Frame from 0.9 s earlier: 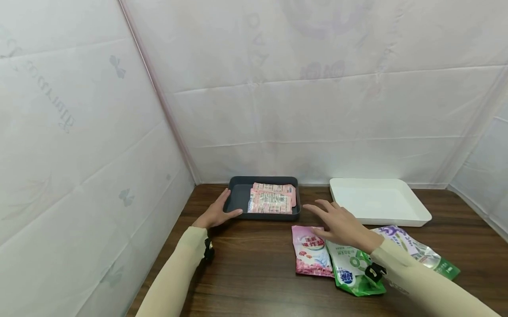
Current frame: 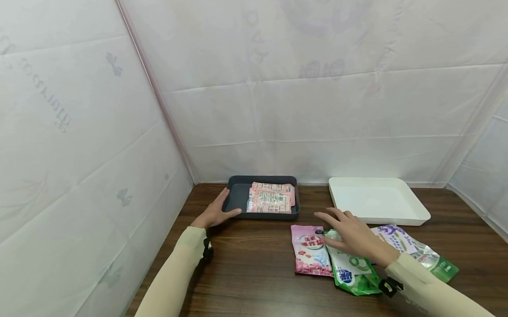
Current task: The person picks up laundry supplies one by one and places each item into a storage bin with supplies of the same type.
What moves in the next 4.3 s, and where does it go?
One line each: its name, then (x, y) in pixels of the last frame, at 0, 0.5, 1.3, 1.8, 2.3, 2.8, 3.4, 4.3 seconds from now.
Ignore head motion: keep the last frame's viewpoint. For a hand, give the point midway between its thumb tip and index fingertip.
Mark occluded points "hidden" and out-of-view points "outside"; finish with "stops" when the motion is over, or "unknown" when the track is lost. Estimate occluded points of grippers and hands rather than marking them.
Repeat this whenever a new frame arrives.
right hand: (313, 227) (317, 232) (323, 237) (325, 243) (327, 248) stops

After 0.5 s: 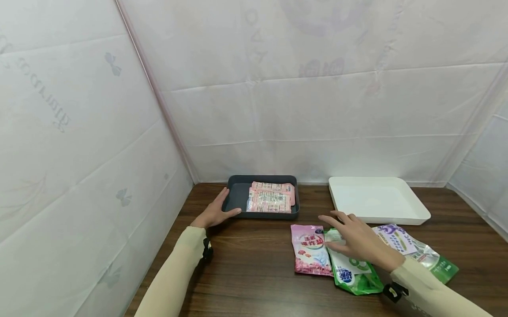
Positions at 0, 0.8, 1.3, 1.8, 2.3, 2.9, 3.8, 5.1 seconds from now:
right hand: (317, 232) (323, 237) (325, 243) (326, 248) (327, 249) (328, 249) (328, 249) (332, 241)

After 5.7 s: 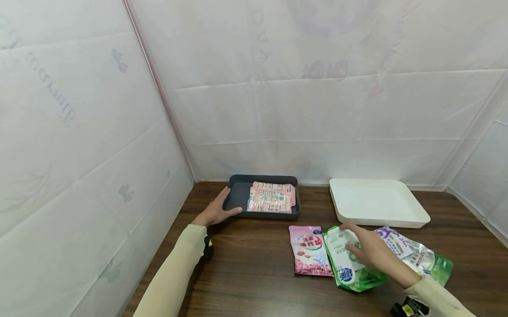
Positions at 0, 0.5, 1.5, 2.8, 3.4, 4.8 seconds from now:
green and white detergent pouch: (351, 259) (351, 258) (357, 257) (354, 246) (347, 234) (319, 208)
purple and white sachet: (392, 242) (394, 242) (395, 241) hidden (377, 253) (377, 253)
right hand: (337, 239) (337, 239) (340, 242) (338, 233) (333, 222) (315, 201)

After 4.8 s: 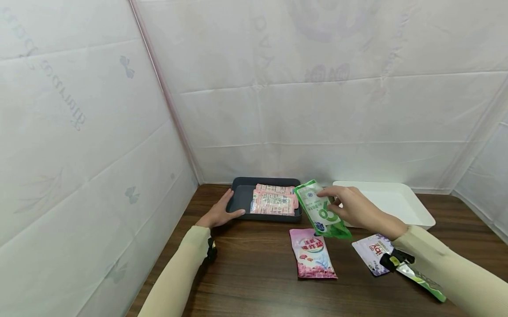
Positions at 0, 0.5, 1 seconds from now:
green and white detergent pouch: (321, 210) (314, 205) (304, 197)
right hand: (317, 203) (311, 197) (302, 190)

